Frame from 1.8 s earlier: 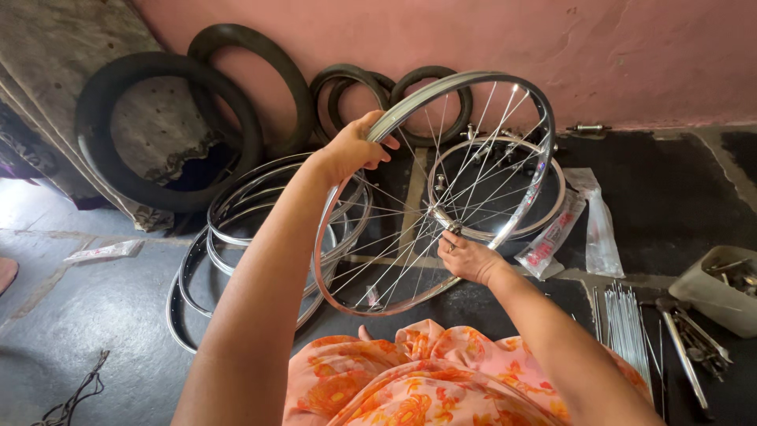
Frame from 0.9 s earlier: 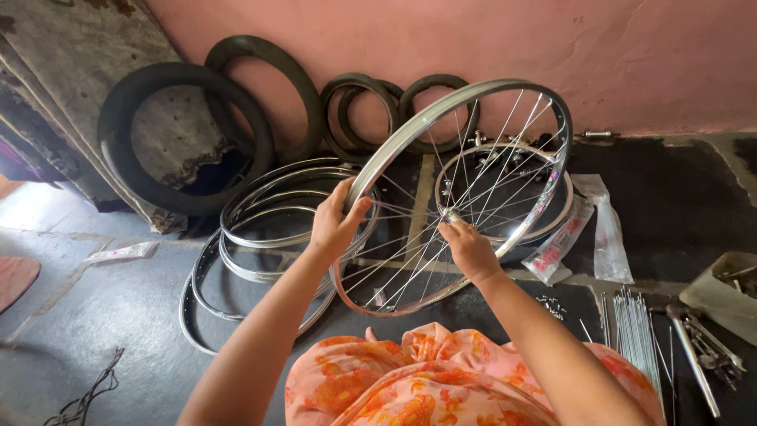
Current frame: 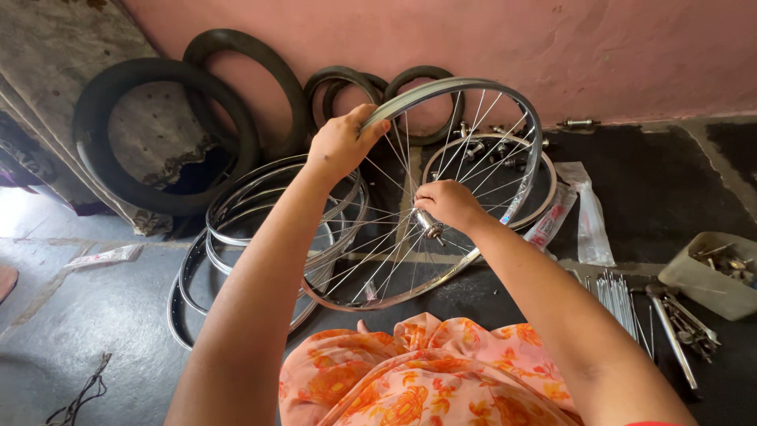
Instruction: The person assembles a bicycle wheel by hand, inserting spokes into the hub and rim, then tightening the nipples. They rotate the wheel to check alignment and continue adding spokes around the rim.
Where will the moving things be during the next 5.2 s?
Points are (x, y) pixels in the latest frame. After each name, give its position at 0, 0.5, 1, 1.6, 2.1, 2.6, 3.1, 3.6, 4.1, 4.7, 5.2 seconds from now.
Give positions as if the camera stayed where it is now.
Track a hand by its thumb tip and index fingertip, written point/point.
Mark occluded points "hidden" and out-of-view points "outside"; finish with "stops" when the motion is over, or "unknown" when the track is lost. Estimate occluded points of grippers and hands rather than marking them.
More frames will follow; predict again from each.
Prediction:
left hand: (387, 122)/(377, 111) (379, 123)/(369, 112) (370, 131)/(358, 117) (359, 141)/(347, 125) (351, 146)/(340, 129) (350, 149)/(339, 131) (345, 154)/(335, 136) (337, 215)/(324, 195) (325, 249)/(313, 232) (326, 260)/(313, 242) (323, 275)/(311, 258)
right hand: (417, 203)/(417, 201) (408, 199)/(410, 198) (428, 188)/(427, 177) (434, 187)/(434, 195) (436, 181)/(434, 177) (448, 167)/(442, 173) (449, 168)/(449, 163) (451, 164)/(450, 160) (433, 171)/(429, 170) (432, 170)/(428, 171) (421, 178)/(418, 177)

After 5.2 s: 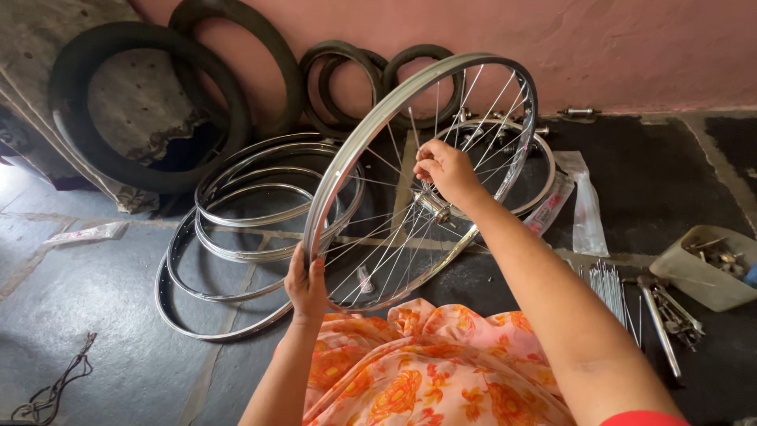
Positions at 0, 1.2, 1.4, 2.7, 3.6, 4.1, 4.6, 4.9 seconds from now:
silver spoked bicycle wheel: (422, 187) (414, 188) (415, 187) (403, 189) (429, 178) (429, 180) (435, 180) (452, 182)
left hand: (318, 259)/(306, 241) (312, 268)/(300, 250) (314, 268)/(303, 249) (341, 148)/(325, 132) (417, 87)/(402, 69) (415, 92)/(400, 74) (416, 84)/(413, 79) (441, 83)/(436, 90)
right hand: (422, 162)/(419, 161) (409, 165)/(401, 161) (411, 165)/(403, 164) (417, 255)/(416, 250) (427, 255)/(418, 238) (411, 225)/(397, 208) (435, 188)/(428, 149) (441, 177)/(438, 163)

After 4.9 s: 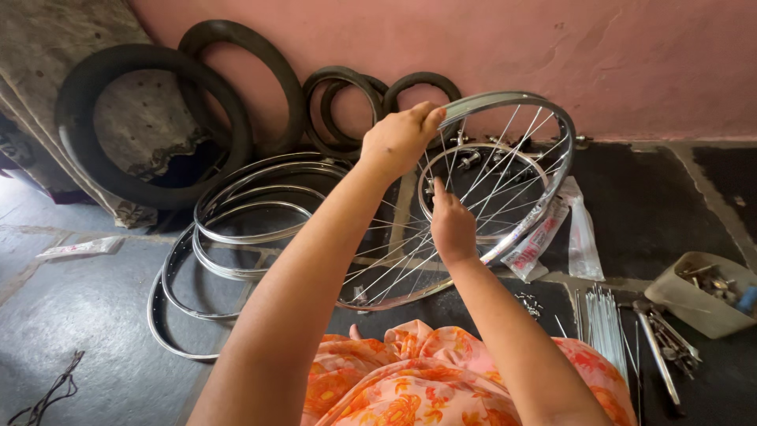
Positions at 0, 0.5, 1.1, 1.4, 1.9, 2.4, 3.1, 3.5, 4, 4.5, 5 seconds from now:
silver spoked bicycle wheel: (450, 205) (443, 208) (436, 208) (430, 208) (423, 210) (404, 224) (396, 225) (387, 217) (398, 207) (397, 209) (436, 232)
left hand: (440, 111)/(435, 117) (444, 123)/(427, 109) (417, 135)/(404, 115) (406, 137)/(390, 118) (381, 159)/(367, 139) (365, 199)/(357, 166) (340, 197)/(370, 161) (324, 192)/(353, 155) (335, 180)/(368, 145) (341, 188)/(373, 148) (468, 243)/(454, 194)
right hand: (439, 199)/(436, 186) (443, 185)/(443, 184) (451, 160)/(448, 157) (442, 161)/(440, 158) (426, 168)/(425, 166) (402, 188)/(398, 189) (479, 235)/(476, 228) (515, 292)/(507, 285) (479, 305)/(476, 306) (480, 285)/(480, 286) (460, 362)/(457, 355)

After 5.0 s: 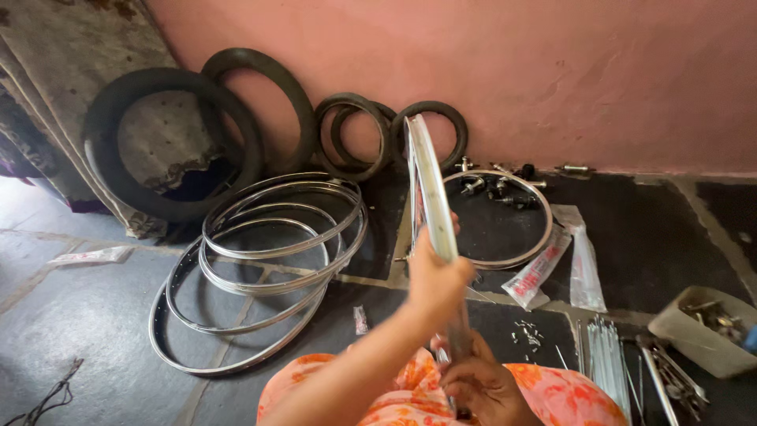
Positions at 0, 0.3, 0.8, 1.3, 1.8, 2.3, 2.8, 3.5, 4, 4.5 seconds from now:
silver spoked bicycle wheel: (434, 254) (450, 265) (453, 267) (447, 266) stops
left hand: (465, 267)/(453, 219) (461, 288)/(485, 277) (476, 273)/(481, 283) (473, 286)/(478, 287) (477, 282)/(480, 278) (479, 281)/(482, 278) (475, 281)/(478, 277) (465, 285)/(475, 276) (471, 282)/(480, 282) (470, 281)/(481, 285)
right hand: (455, 388)/(452, 381) (477, 397)/(473, 390) (478, 403)/(473, 397) (505, 412)/(500, 403) (500, 294)/(495, 280) (489, 295)/(479, 277) (479, 303)/(471, 286) (490, 368)/(506, 337) (481, 386)/(502, 359) (480, 383)/(493, 358)

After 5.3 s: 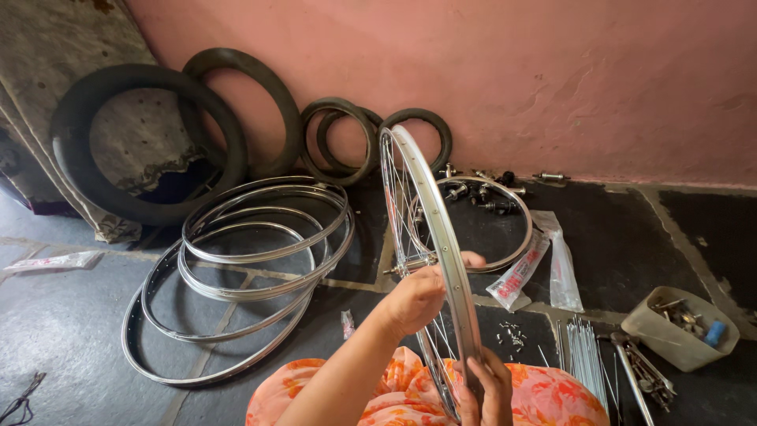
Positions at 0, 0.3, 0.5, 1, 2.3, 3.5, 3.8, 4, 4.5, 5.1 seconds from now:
silver spoked bicycle wheel: (429, 269) (435, 267) (438, 268) (422, 257) (418, 223) stops
left hand: (448, 283)/(473, 269) (459, 288)/(459, 283) (464, 283)/(469, 282) (409, 240)/(432, 237) (348, 195)/(358, 178) (351, 196)/(366, 181) stops
right hand: (466, 382)/(473, 358) (473, 383)/(477, 358) (472, 381)/(477, 356) (408, 365)/(421, 327) (425, 296)/(424, 257) (419, 292)/(427, 249) (420, 290)/(430, 249) stops

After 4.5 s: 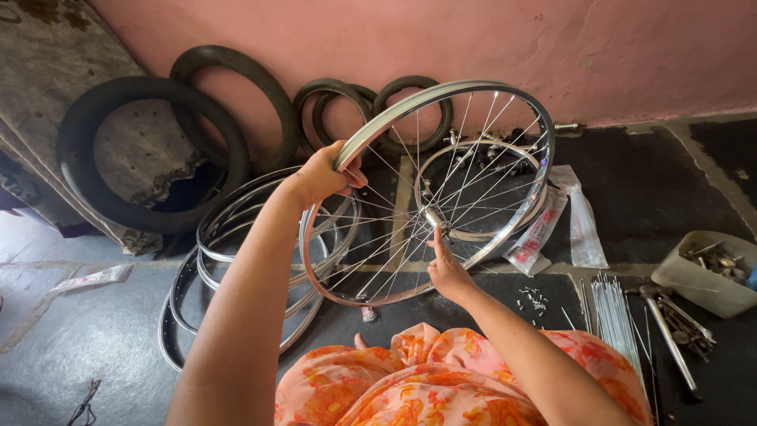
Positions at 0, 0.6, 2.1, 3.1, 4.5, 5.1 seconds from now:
silver spoked bicycle wheel: (427, 198) (426, 198) (422, 198) (421, 199) (417, 196) (407, 191)
left hand: (346, 181)/(358, 164) (347, 181)/(359, 164) (350, 179)/(356, 163) (349, 184)/(355, 166) (418, 109)/(426, 68) (387, 111)/(396, 71)
right hand: (432, 264)/(440, 222) (432, 264)/(443, 221) (436, 264)/(443, 218) (438, 259)/(443, 216) (453, 257)/(452, 228) (444, 271)/(441, 237)

